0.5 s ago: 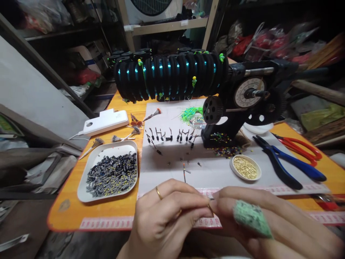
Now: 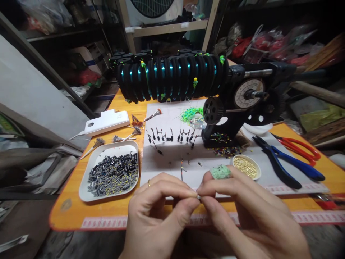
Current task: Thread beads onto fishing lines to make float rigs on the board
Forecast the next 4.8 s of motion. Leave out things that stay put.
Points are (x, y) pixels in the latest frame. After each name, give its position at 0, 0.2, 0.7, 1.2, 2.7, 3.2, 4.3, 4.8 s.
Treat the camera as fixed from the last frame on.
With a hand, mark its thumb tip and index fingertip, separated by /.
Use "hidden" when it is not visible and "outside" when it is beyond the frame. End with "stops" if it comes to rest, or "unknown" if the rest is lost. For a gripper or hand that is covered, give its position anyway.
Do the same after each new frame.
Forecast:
fishing line rig with black sinker and swivel: (182, 178) (182, 178) (182, 180) (181, 175) (177, 180) (180, 184) (185, 187) (180, 181)
left hand: (197, 199)/(201, 204) (195, 196)/(198, 203) (193, 204)/(203, 200) (193, 192)/(189, 199) (183, 200)/(193, 200) (191, 203)/(191, 209) unknown
right hand: (194, 214)/(198, 195) (195, 213)/(193, 205) (208, 195)/(206, 205) (198, 196)/(194, 204) (206, 199)/(204, 208) (195, 202)/(189, 209) (200, 218)/(196, 205) (204, 205)/(199, 206)

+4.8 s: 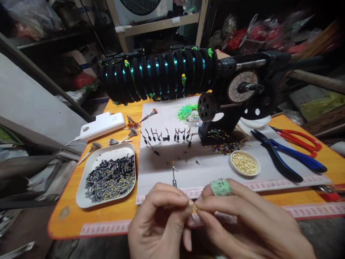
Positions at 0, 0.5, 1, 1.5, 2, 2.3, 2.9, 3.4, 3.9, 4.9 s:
fishing line rig with black sinker and swivel: (175, 183) (184, 178) (205, 176) (198, 167) (202, 174) (203, 174) (210, 171) (213, 172) (212, 171) (207, 185)
left hand: (190, 202)/(187, 205) (195, 234)/(201, 209) (205, 200)/(206, 198) (183, 192)/(195, 193) (186, 189)/(192, 193) (186, 188)/(192, 192) (184, 188)/(190, 193) (183, 187)/(191, 194) (184, 188)/(191, 194) (213, 209)/(223, 204)
right hand: (201, 205)/(195, 208) (193, 199)/(203, 199) (219, 206)/(222, 216) (217, 195)/(216, 197) (215, 196)/(212, 194) (201, 187)/(202, 190) (211, 186)/(212, 187) (227, 195)/(223, 192) (216, 190)/(216, 188) (238, 221)/(238, 235)

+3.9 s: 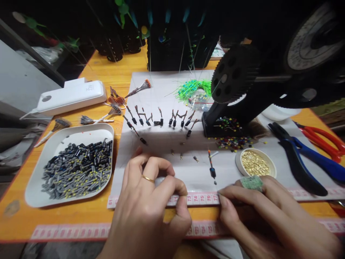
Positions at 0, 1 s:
fishing line rig with black sinker and swivel: (212, 172) (209, 202)
left hand: (173, 189)/(181, 198) (217, 250)/(230, 234)
right hand: (215, 198)/(214, 193) outside

